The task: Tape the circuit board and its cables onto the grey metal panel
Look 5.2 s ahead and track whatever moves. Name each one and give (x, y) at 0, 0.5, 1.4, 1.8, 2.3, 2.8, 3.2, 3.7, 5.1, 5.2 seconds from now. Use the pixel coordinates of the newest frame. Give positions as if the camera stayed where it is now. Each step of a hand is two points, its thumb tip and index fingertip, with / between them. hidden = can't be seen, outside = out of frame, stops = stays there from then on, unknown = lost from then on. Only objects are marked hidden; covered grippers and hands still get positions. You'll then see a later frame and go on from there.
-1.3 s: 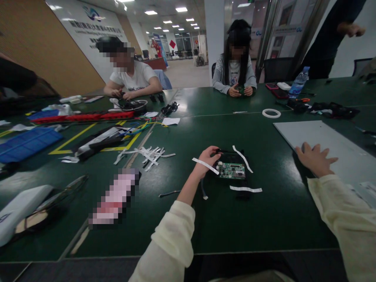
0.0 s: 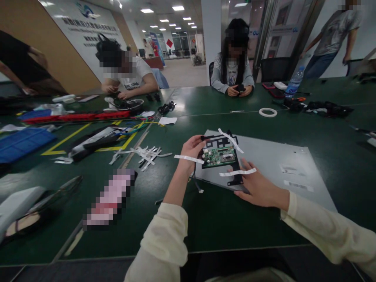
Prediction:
green circuit board on black bracket with cables: (219, 157) (222, 159) (230, 167) (231, 167) (236, 164) (239, 161) (240, 162) (241, 163) (244, 164) (244, 164)
grey metal panel: (261, 168) (243, 174) (238, 173) stops
white tape strip: (231, 139) (233, 144) (241, 156) (241, 157) (242, 152) (244, 148) (245, 151) (248, 153) stops
white tape strip: (238, 172) (239, 175) (245, 184) (245, 184) (246, 177) (251, 178) (252, 181) stops
white tape strip: (189, 158) (193, 160) (204, 168) (202, 176) (203, 174) (204, 173) (207, 175) (209, 175) (224, 167) (225, 166)
left hand: (208, 143)/(206, 137) (211, 146)/(209, 142) (220, 153)/(216, 144) (223, 182)/(224, 151) (225, 177)/(227, 150) (228, 174)/(227, 147) (230, 176)/(231, 150) (230, 178)/(229, 146) unknown
right hand: (237, 195)/(230, 173) (230, 214)/(217, 189) (257, 161)/(257, 151) (258, 161)/(257, 151) (258, 159)/(255, 151) (260, 159)/(255, 159) (268, 150)/(264, 149) (261, 155)/(257, 154) (261, 164)/(251, 161) (261, 165)/(251, 161)

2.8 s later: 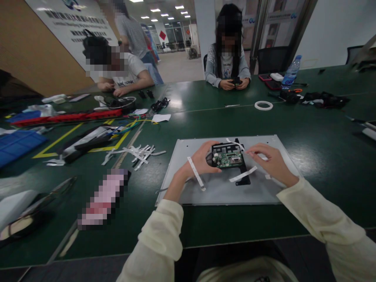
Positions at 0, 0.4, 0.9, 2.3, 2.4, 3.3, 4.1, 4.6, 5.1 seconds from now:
white tape strip: (236, 144) (237, 147) (240, 150) (241, 151) (241, 151) (243, 153) (240, 151) stops
white tape strip: (196, 172) (199, 173) (201, 173) (218, 163) (219, 163) (221, 162) (224, 184) (223, 184) (226, 187)
right hand: (251, 155)/(247, 155) (260, 145)/(257, 145) (254, 151)/(250, 149) (254, 160)/(245, 157) (254, 161)/(244, 157) (262, 168)/(251, 163) (256, 171)/(248, 167) (253, 173)/(254, 176) (252, 175)/(253, 178)

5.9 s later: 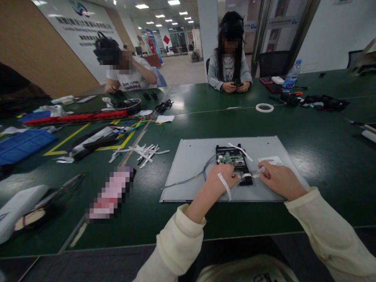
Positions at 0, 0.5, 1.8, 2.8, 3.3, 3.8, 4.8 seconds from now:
white tape strip: (225, 185) (218, 182) (208, 160) (207, 165) (206, 165) (207, 166) (209, 170)
left hand: (235, 175)/(230, 177) (231, 169)/(229, 174) (202, 170)/(205, 164) (200, 162)/(205, 160) (205, 163)/(208, 162) (205, 164)/(209, 163) (208, 166)/(210, 163)
right hand: (262, 173)/(260, 170) (247, 185)/(242, 176) (211, 172)/(208, 166) unknown

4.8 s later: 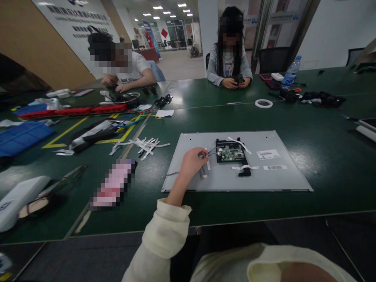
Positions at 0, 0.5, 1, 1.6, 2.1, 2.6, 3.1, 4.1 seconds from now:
green circuit board on black bracket with cables: (230, 154) (230, 154) (230, 154) (230, 154) (235, 146) (264, 136) (291, 135) (307, 135)
grey metal panel: (232, 161) (232, 161) (232, 161) (232, 161) (242, 156) (273, 149) (301, 147) (305, 144)
white tape strip: (240, 143) (240, 143) (240, 143) (240, 143) (246, 138) (274, 133) (302, 133) (318, 134)
white tape strip: (245, 167) (245, 167) (245, 167) (245, 167) (250, 160) (268, 151) hidden hidden
white tape strip: (208, 162) (208, 163) (208, 162) (206, 158) (212, 147) (241, 128) (271, 123) (283, 121)
left hand: (207, 158)/(209, 155) (207, 158)/(209, 155) (208, 161)/(210, 151) (209, 165)/(209, 146) (194, 147)/(190, 135) (194, 149)/(192, 139) (195, 150)/(195, 142) (198, 151)/(198, 145)

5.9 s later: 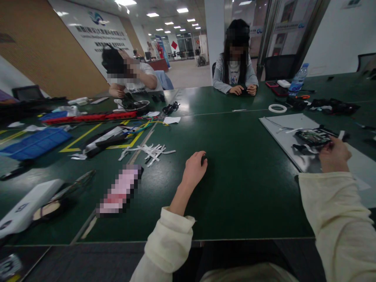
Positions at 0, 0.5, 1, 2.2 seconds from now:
green circuit board on black bracket with cables: hidden (313, 137) hidden (230, 159)
white tape strip: hidden (341, 137) hidden (239, 143)
left hand: (206, 159)/(207, 154) (207, 160)/(208, 154) (206, 160)/(208, 154) (226, 154)/(224, 151)

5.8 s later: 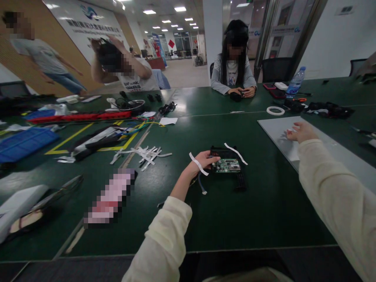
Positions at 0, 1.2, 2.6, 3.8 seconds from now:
green circuit board on black bracket with cables: (227, 165) hidden (222, 158) (222, 159)
grey metal panel: (323, 159) (323, 159) (317, 160) (251, 177)
white tape strip: (237, 153) hidden (232, 144) (234, 143)
white tape strip: (199, 164) hidden (191, 160) (190, 160)
white tape strip: (291, 130) (192, 173) (186, 169) (186, 168)
right hand: (294, 115)/(292, 115) (194, 179)/(186, 171) (282, 154)/(287, 146) (255, 187)/(244, 182)

